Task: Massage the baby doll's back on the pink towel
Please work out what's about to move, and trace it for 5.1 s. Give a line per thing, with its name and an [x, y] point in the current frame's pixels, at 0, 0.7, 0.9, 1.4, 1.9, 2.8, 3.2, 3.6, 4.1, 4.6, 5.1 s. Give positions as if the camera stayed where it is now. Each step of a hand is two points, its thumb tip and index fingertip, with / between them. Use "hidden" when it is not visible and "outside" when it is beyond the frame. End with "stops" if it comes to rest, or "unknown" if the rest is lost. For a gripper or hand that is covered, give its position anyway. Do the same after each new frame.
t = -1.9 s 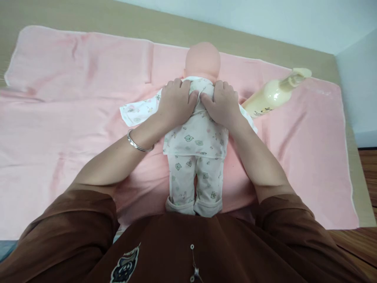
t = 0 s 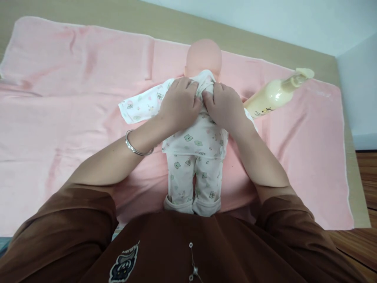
left hand: [202, 95]/[205, 90] [199, 102]/[203, 88] [196, 91]/[196, 95] [196, 89]/[192, 88] [195, 89]/[190, 87] [198, 92]/[198, 86] [192, 90]/[189, 81] [199, 102]/[202, 86] [195, 100]/[193, 85] [198, 92]/[197, 90] [197, 105]/[195, 86]
right hand: [203, 90]/[208, 94] [207, 85]/[209, 91] [201, 96]/[206, 91] [201, 89]/[209, 94] [200, 89]/[210, 93] [202, 91]/[210, 91] [197, 107]/[205, 85] [208, 92]/[212, 77] [207, 92]/[211, 89] [201, 104]/[210, 87] [207, 94]/[211, 88]

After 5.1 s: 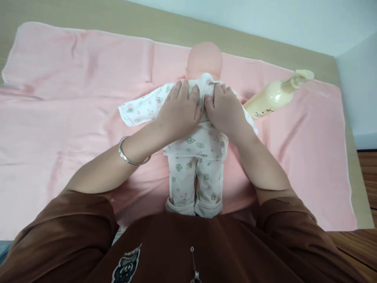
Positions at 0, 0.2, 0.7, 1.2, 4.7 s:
left hand: [198, 107]/[196, 89] [198, 103]/[204, 101] [200, 90]/[195, 84] [199, 88]/[193, 88] [282, 19]/[317, 61]

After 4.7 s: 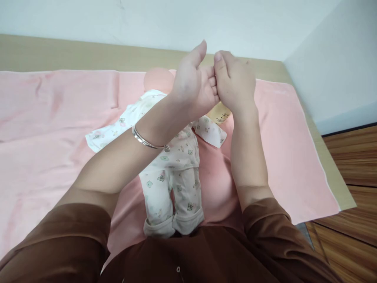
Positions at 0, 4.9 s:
left hand: [199, 47]/[240, 73] [75, 53]/[137, 50]

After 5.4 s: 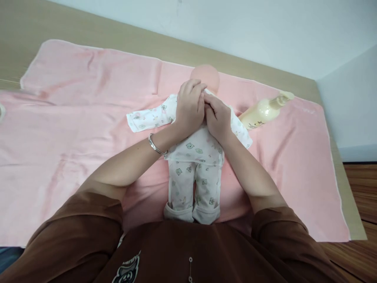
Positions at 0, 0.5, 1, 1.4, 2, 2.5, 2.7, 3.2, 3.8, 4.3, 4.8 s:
left hand: [201, 93]/[207, 89] [190, 103]/[194, 98] [191, 103]/[195, 97] [192, 101]/[196, 97] [195, 99]/[196, 98] [200, 103]/[200, 97] [206, 114]/[205, 100] [198, 107]/[197, 96] [193, 102]/[194, 102] [199, 116]/[201, 105] [197, 103]/[196, 102]
right hand: [209, 104]/[198, 101] [197, 121]/[200, 103] [201, 116]/[206, 99] [205, 111]/[208, 93] [203, 112]/[200, 96] [203, 108]/[199, 94] [206, 105]/[213, 95] [204, 112]/[207, 102] [201, 116]/[207, 107] [208, 106]/[212, 100] [207, 111]/[207, 108]

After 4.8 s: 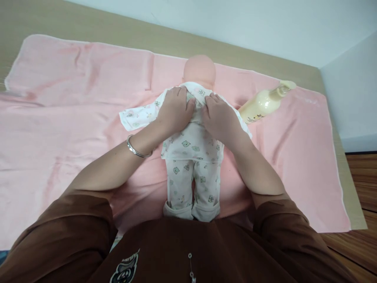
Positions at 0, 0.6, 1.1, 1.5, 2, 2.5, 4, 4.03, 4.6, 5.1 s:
left hand: [192, 98]/[191, 97] [190, 98]/[192, 99] [197, 112]/[197, 98] [192, 102]/[194, 100] [196, 111]/[195, 97] [190, 101]/[192, 98] [191, 98]/[187, 90] [192, 98]/[187, 89] [192, 96]/[187, 98] [191, 100]/[193, 109]
right hand: [203, 106]/[203, 103] [201, 115]/[202, 97] [205, 100]/[208, 92] [199, 112]/[206, 99] [205, 101]/[203, 96] [198, 114]/[202, 97] [199, 95]/[205, 96] [199, 95]/[205, 96] [195, 106]/[198, 96] [197, 108]/[204, 93]

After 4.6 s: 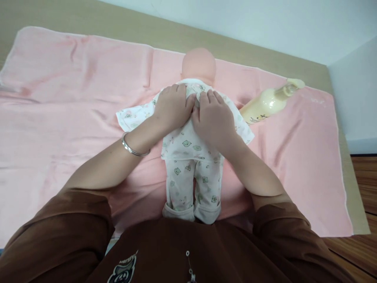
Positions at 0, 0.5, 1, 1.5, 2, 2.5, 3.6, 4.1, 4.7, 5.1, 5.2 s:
left hand: [193, 94]/[188, 96] [192, 99]/[194, 108] [194, 110]/[196, 97] [192, 102]/[192, 93] [195, 107]/[197, 108] [191, 99]/[192, 104] [189, 97]/[193, 106] [196, 96]/[191, 91] [196, 95]/[188, 95] [194, 103]/[193, 98] [193, 103]/[193, 100]
right hand: [196, 105]/[199, 94] [198, 107]/[205, 91] [205, 93]/[206, 96] [200, 111]/[204, 93] [204, 96]/[208, 94] [201, 102]/[202, 98] [194, 112]/[203, 95] [199, 94]/[206, 100] stops

